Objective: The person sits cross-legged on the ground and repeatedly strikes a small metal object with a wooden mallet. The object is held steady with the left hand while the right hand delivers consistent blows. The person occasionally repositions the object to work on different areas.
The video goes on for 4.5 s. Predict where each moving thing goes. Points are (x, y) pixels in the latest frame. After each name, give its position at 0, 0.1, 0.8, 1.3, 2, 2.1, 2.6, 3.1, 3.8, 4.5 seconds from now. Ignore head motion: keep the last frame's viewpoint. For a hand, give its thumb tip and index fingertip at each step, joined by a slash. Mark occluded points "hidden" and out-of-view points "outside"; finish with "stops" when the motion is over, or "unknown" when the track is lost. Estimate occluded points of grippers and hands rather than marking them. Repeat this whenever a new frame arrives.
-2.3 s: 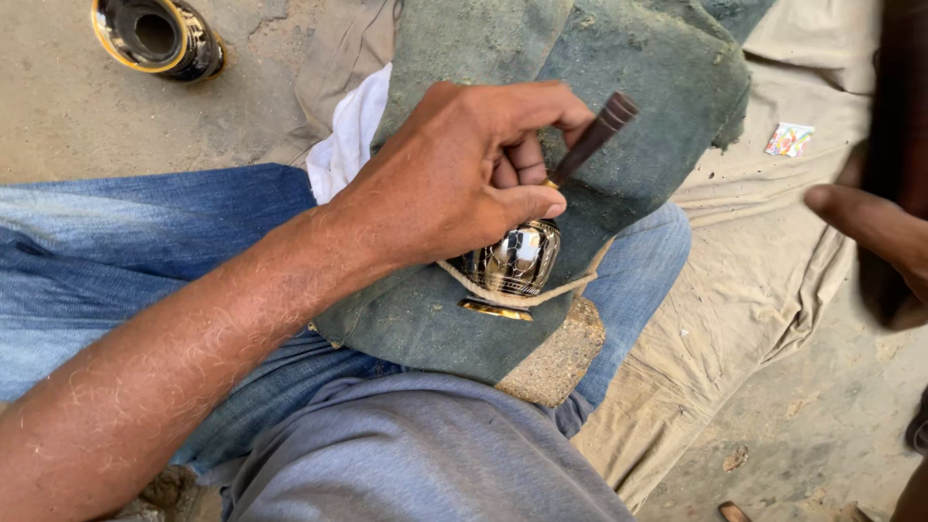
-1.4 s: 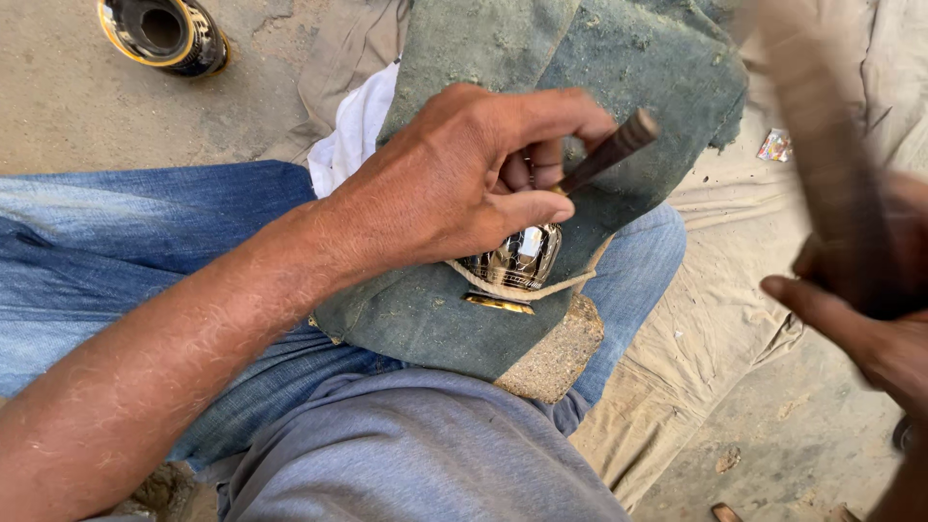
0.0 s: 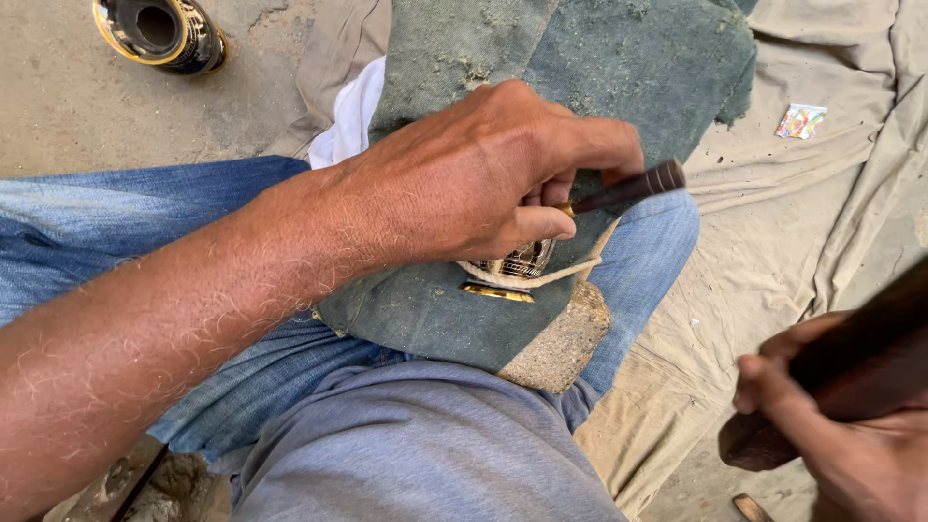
dark-handled engraving chisel: (622, 191) (628, 219) (501, 238) (486, 235) (448, 216) (444, 204) (456, 210) (453, 190) (555, 188) (590, 217)
wooden mallet stick: (856, 362) (753, 286) (620, 241) (624, 255) (684, 270) (685, 270) (709, 270) (733, 305) (798, 363) outside
small engraved black and brass vase: (515, 258) (515, 264) (514, 233) (514, 236) (508, 228) (504, 225) (511, 231) (515, 236) (529, 253) (510, 270)
left hand: (566, 234)/(621, 173) (570, 247)/(628, 201) (465, 277)/(483, 229) (465, 285)/(479, 219) (446, 273)/(456, 223) (439, 262)/(436, 205) (452, 266)/(453, 208) (454, 254)/(459, 195) (541, 247)/(559, 180) (549, 261)/(597, 185)
right hand: (748, 369)/(775, 355) (724, 377)/(756, 359) (572, 308)/(576, 258) (568, 323)/(574, 269) (593, 347)/(605, 281) (603, 339)/(616, 262) (615, 352)/(629, 263) (637, 363)/(661, 321) (699, 374)/(748, 322) (822, 332)/(863, 275)

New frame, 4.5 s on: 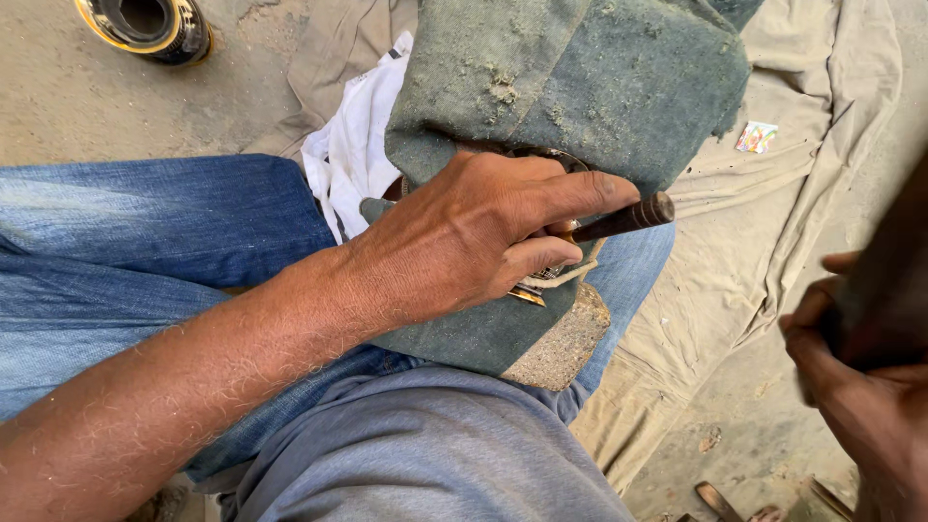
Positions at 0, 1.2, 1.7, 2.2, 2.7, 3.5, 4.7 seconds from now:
dark-handled engraving chisel: (621, 220) (624, 225) (618, 213) (611, 217) (608, 217) (605, 222) (635, 144)
wooden mallet stick: (887, 276) (852, 273) (870, 225) (875, 212) (780, 255) (918, 249) (851, 224)
small engraved black and brass vase: (542, 270) (536, 279) (538, 268) (537, 264) (534, 262) (524, 259) (537, 244)
left hand: (579, 262)/(630, 191) (579, 263)/(626, 209) (577, 257)/(619, 192) (571, 257)/(619, 184) (564, 260)/(615, 187) (564, 266)/(627, 193) (595, 211)/(632, 122)
right hand: (795, 325)/(830, 275) (808, 316)/(833, 289) (798, 302)/(855, 245) (803, 306)/(844, 255) (808, 313)/(840, 271) (815, 322)/(839, 290) (735, 296)/(771, 272)

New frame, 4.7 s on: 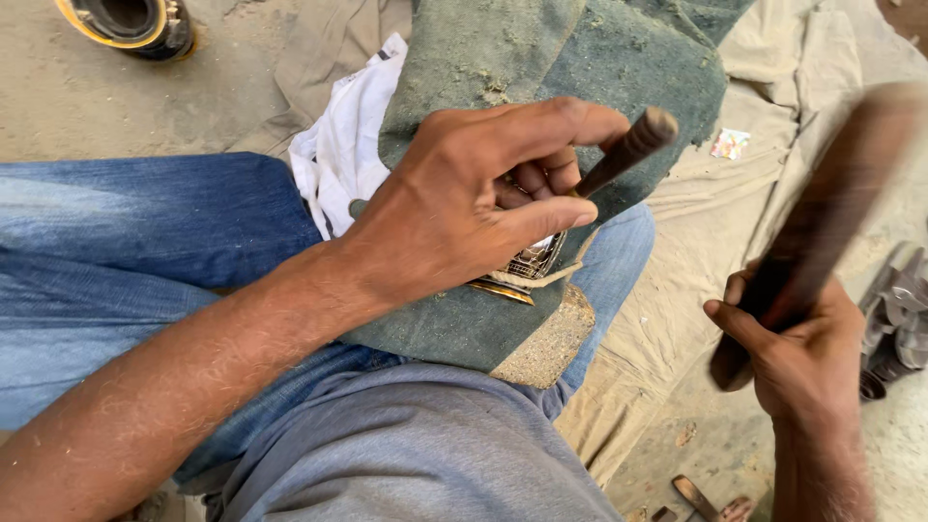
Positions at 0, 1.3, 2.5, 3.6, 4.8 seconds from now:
dark-handled engraving chisel: (621, 157) (634, 216) (653, 194) (580, 163) (590, 170)
wooden mallet stick: (815, 232) (748, 237) (733, 348) (771, 124) (699, 122)
small engraved black and brass vase: (528, 249) (553, 275) (567, 273) (564, 249) (564, 248)
left hand: (582, 219)/(618, 137) (592, 254)/(642, 200) (589, 246)/(642, 177) (571, 217)/(580, 144) (576, 223)/(593, 154)
right hand: (710, 298)/(742, 275) (689, 322)/(702, 283) (717, 304)/(719, 317) (715, 177)/(719, 157) (718, 202)/(733, 121)

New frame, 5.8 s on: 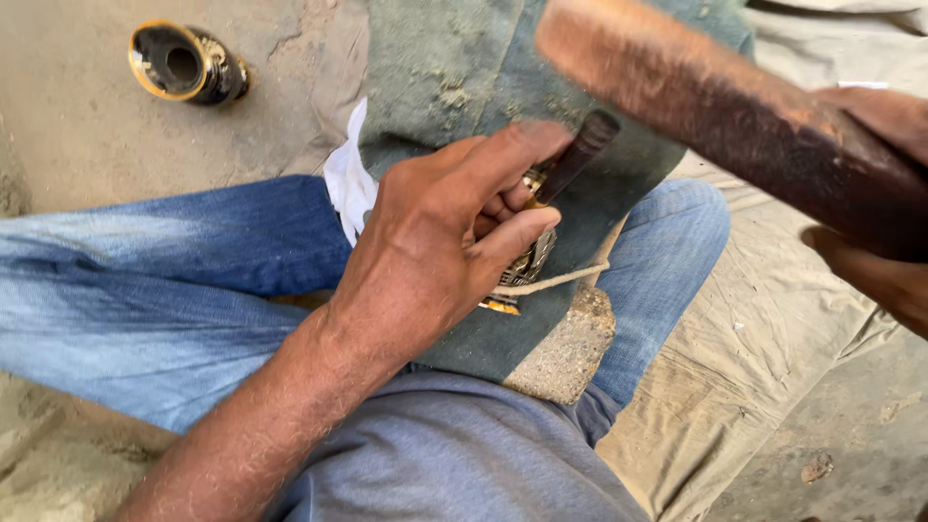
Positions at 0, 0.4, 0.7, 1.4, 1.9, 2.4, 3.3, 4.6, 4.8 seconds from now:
dark-handled engraving chisel: (574, 158) (578, 162) (583, 171) (601, 116) (606, 125) (610, 123) (576, 97) (582, 102) (583, 107)
wooden mallet stick: (747, 123) (791, 147) (774, 203) (832, 127) (815, 152) (815, 161) (855, 118) outside outside
small engraved black and brass vase: (525, 254) (522, 256) (522, 257) (504, 239) (504, 237) (502, 238) stops
left hand: (554, 226)/(565, 133) (550, 230)/(568, 137) (554, 233)/(582, 136) (563, 182)/(602, 105) (568, 191)/(602, 123) (569, 191)/(605, 120) (548, 175)/(567, 102) (548, 176)/(588, 88) (552, 176)/(578, 101)
right hand: (766, 177)/(819, 142) (798, 260)/(826, 243) (806, 289)/(830, 275) (817, 257)/(839, 191) (822, 256)/(847, 218) (823, 255)/(847, 210) (833, 245)/(863, 261) (843, 231)/(873, 245) (829, 210)/(855, 206)

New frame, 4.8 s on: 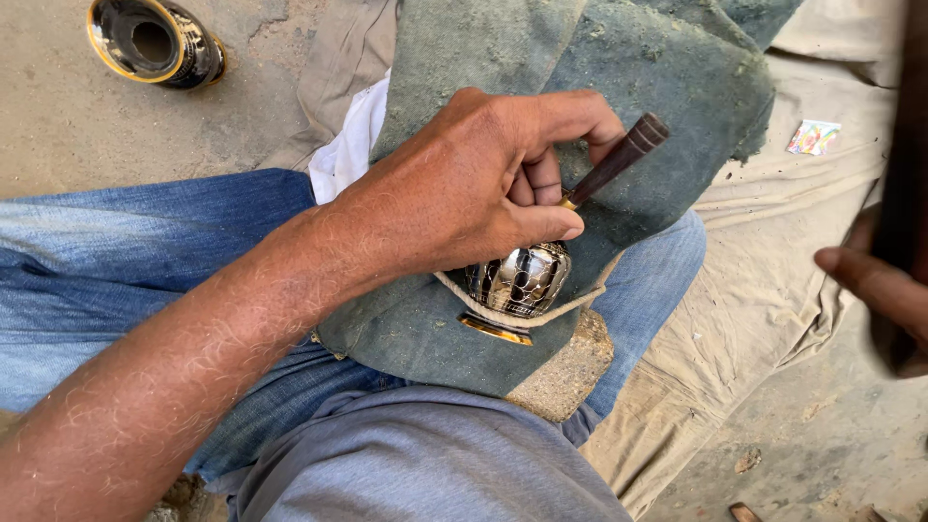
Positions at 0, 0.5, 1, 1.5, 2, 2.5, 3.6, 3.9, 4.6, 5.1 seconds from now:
dark-handled engraving chisel: (615, 161) (619, 162) (636, 192) (616, 258) (616, 260) (611, 238) (618, 223) (625, 238) (630, 241) (557, 219)
wooden mallet stick: (908, 203) (897, 159) (849, 192) (900, 238) (830, 256) (864, 407) (813, 231) (800, 188) (795, 215) (817, 158)
small engraved black and brass vase: (519, 276) (520, 274) (532, 290) (531, 314) (526, 314) (535, 319) (551, 310) (549, 313) (543, 314) (540, 299)
left hand: (578, 224)/(611, 155) (580, 225)/(628, 144) (589, 260)/(633, 180) (572, 301)/(618, 232) (570, 302)/(624, 231) (575, 295)/(609, 222) (583, 273)/(626, 205) (587, 288)/(625, 225) (586, 286)/(639, 213) (558, 282)/(560, 217)
right hand: (794, 248)/(814, 245) (795, 257)/(810, 226) (833, 303)/(854, 253) (775, 352)/(813, 362) (777, 368)/(806, 300) (800, 353)/(844, 321) (782, 298)/(811, 310) (788, 300)/(808, 325) (776, 332)/(786, 318) (808, 321)/(824, 310)

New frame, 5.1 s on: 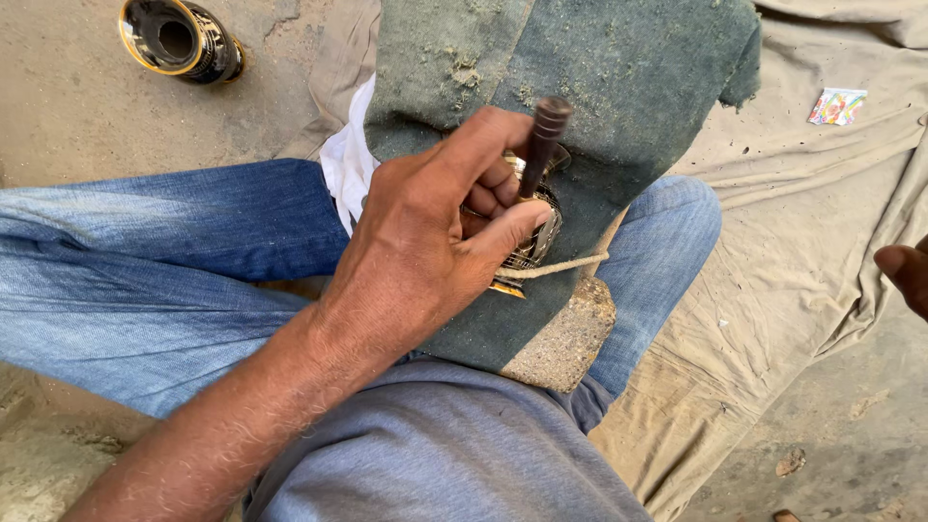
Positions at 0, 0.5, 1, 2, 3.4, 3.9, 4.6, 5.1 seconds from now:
dark-handled engraving chisel: (539, 149) (541, 154) (544, 158) (542, 163) (553, 169) stops
wooden mallet stick: (841, 116) (862, 57) (837, 66) (895, 51) (812, 129) (810, 136) outside outside
left hand: (545, 218)/(541, 146) (540, 221)/(530, 131) (545, 222)/(534, 141) (548, 225)/(534, 142) (547, 233)/(544, 147) stops
right hand: (844, 293)/(864, 284) (838, 252)/(850, 238) (831, 235)/(840, 218) (823, 228)/(825, 207) (826, 245)/(833, 212) (828, 250)/(839, 213) (850, 255)/(858, 217) (862, 259)/(871, 218)

